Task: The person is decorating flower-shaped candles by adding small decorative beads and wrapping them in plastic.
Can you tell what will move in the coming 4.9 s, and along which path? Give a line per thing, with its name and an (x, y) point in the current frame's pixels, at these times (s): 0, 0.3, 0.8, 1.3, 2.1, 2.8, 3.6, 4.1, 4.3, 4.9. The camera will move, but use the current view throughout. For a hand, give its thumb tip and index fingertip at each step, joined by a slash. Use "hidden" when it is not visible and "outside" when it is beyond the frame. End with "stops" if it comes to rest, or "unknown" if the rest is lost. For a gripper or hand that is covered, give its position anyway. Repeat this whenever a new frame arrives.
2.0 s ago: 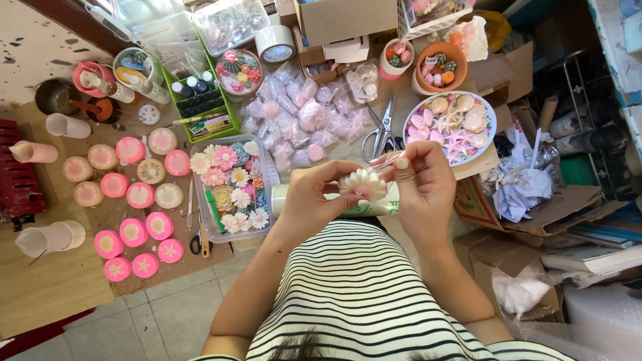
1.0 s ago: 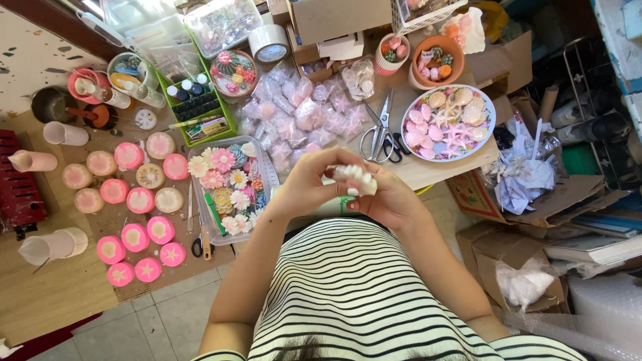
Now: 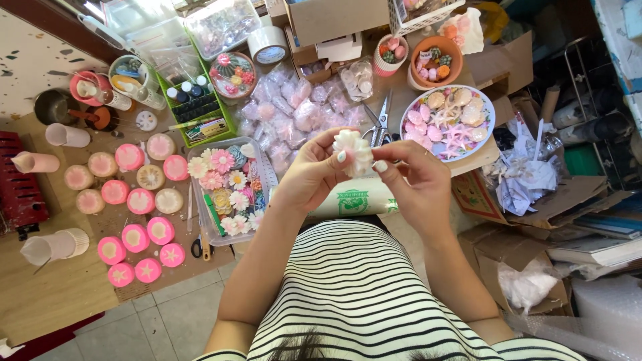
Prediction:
white flower candle with pink center: (353, 152) (356, 164) (356, 180) (346, 188) (357, 185) (365, 181) (374, 161) (359, 144) (364, 160) (364, 218)
left hand: (345, 153)/(356, 131) (345, 168)/(358, 142) (342, 182)/(358, 157) (333, 194)/(349, 176) (346, 195)/(361, 170) (371, 190)/(378, 166) (372, 165)/(359, 132) (352, 148)/(331, 115) (354, 165)/(352, 141) (352, 212)/(352, 209)
right hand: (378, 165)/(377, 151) (384, 178)/(382, 165) (380, 184)/(387, 181) (393, 176)/(393, 174) (375, 181)/(372, 181) (377, 170)/(359, 174) (358, 177)/(388, 140) (364, 178)/(389, 145) (396, 171)/(393, 148) (415, 212)/(420, 210)

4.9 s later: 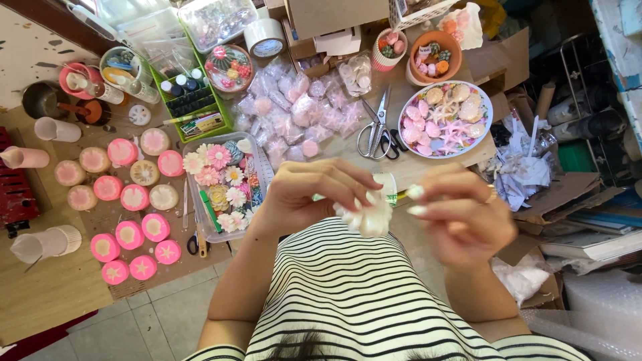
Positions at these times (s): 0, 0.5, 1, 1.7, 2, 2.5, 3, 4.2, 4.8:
white flower candle with pink center: (365, 213) (358, 222) (358, 227) (347, 229) (347, 194) (344, 173) (340, 174) (355, 119) (354, 121)
left hand: (353, 207)/(354, 204) (346, 215)/(356, 208) (346, 223)/(360, 210) (342, 219)/(357, 207) (342, 186)/(352, 167) (334, 164)/(348, 146) (333, 163)/(348, 145) (342, 116)/(348, 97) (354, 130)/(347, 95)
right hand: (416, 207)/(421, 205) (392, 243)/(391, 224) (383, 237)/(388, 227) (372, 252)/(371, 231) (369, 199)/(371, 192) (377, 158)/(380, 154) (359, 174)/(358, 161) (367, 125)/(369, 116) (370, 128)/(358, 128)

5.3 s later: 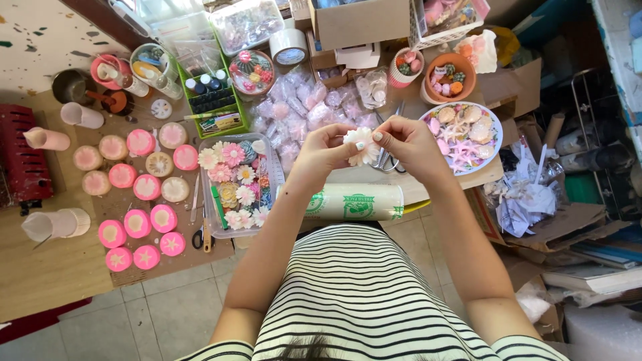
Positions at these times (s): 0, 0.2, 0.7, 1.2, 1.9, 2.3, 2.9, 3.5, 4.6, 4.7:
white flower candle with pink center: (361, 145) (358, 142) (361, 146) (338, 153) (208, 179) (201, 158) stops
left hand: (357, 145)/(357, 133) (352, 141)/(350, 130) (336, 143)/(346, 137) (315, 156)/(321, 148) (198, 187)/(199, 185) (220, 183)/(216, 179) (219, 184)/(209, 179) (229, 184)/(203, 171) (287, 189)/(270, 180) (287, 189)/(271, 180)
right hand: (376, 134)/(376, 141) (389, 123)/(371, 128) (382, 134)/(369, 136) (356, 135)/(344, 139) (389, 207)/(415, 196) (383, 207)/(404, 199) (385, 201)/(400, 196) (388, 184)/(394, 175) (389, 200)/(391, 192) (355, 192)/(352, 186)

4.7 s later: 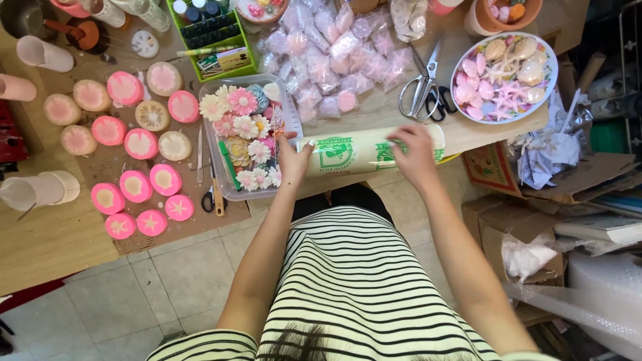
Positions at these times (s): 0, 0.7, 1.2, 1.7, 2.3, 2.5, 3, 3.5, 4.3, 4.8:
roll of plastic wrap with green print: (371, 149) (367, 151) (368, 152) (367, 152) (366, 152) (365, 150) (365, 152) (365, 154) (368, 150) (362, 137)
left hand: (311, 144)/(293, 134) (309, 146)/(290, 137) (309, 145)/(291, 136) (309, 144)/(291, 136) (307, 148)/(288, 139) (306, 146)/(287, 138) (306, 147)/(289, 139) (309, 148)/(290, 139) (325, 142)/(312, 122) (360, 137)/(353, 125)
right hand: (393, 146)/(390, 138) (370, 146)/(357, 142) (370, 150)/(356, 143) (374, 155)/(365, 152) (380, 143)/(375, 139) (381, 141)/(375, 138) (376, 139)/(373, 136) (374, 143)/(376, 140) (370, 140)/(369, 137) (375, 123)/(374, 119)

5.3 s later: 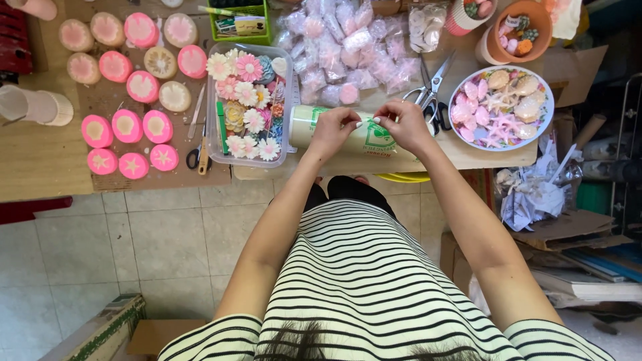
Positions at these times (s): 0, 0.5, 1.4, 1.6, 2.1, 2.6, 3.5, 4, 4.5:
white daisy candle: (254, 120) (254, 120) (245, 100) (248, 94) (334, 93) (414, 102) (364, 117) stops
roll of plastic wrap with green print: (356, 131) (341, 128) (344, 119) (348, 112) (350, 130) (364, 127) (359, 130) stops
left hand: (358, 123)/(356, 119) (352, 128)/(355, 123) (368, 148)/(366, 130) (367, 148)/(366, 130) (361, 129)/(365, 123) (364, 113)/(365, 111) (361, 100)/(363, 100) (363, 90)/(362, 92) (364, 89)/(364, 90)
right hand: (375, 122)/(377, 117) (376, 122)/(378, 116) (256, 127)/(245, 115) (258, 126)/(248, 119) (343, 102)/(331, 81) (421, 100)/(415, 85) (372, 105)/(359, 102) (372, 131)/(361, 105) (369, 133)/(360, 111)

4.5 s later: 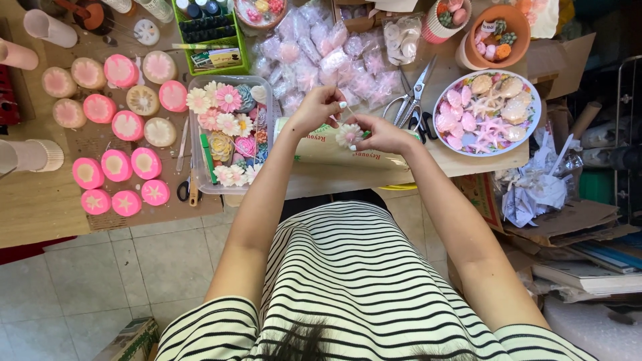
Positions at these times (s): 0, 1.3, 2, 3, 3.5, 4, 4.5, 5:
silver metal scissors: (413, 97) (413, 97) (413, 97) (411, 151) (389, 168) (411, 115) (374, 130) (408, 142)
left hand: (344, 105)/(344, 106) (349, 154)/(348, 128) (346, 145)/(344, 137) (343, 134)/(343, 131) (344, 132)/(345, 130) (345, 130)/(346, 129) (346, 136)/(346, 132) (346, 125)/(348, 123)
right hand: (353, 147)/(343, 126) (350, 149)/(347, 136) (367, 134)/(362, 123) (421, 162)/(404, 172) (420, 171)/(376, 188) (383, 140)/(399, 124) (364, 154)/(377, 146) (400, 155)/(412, 154)

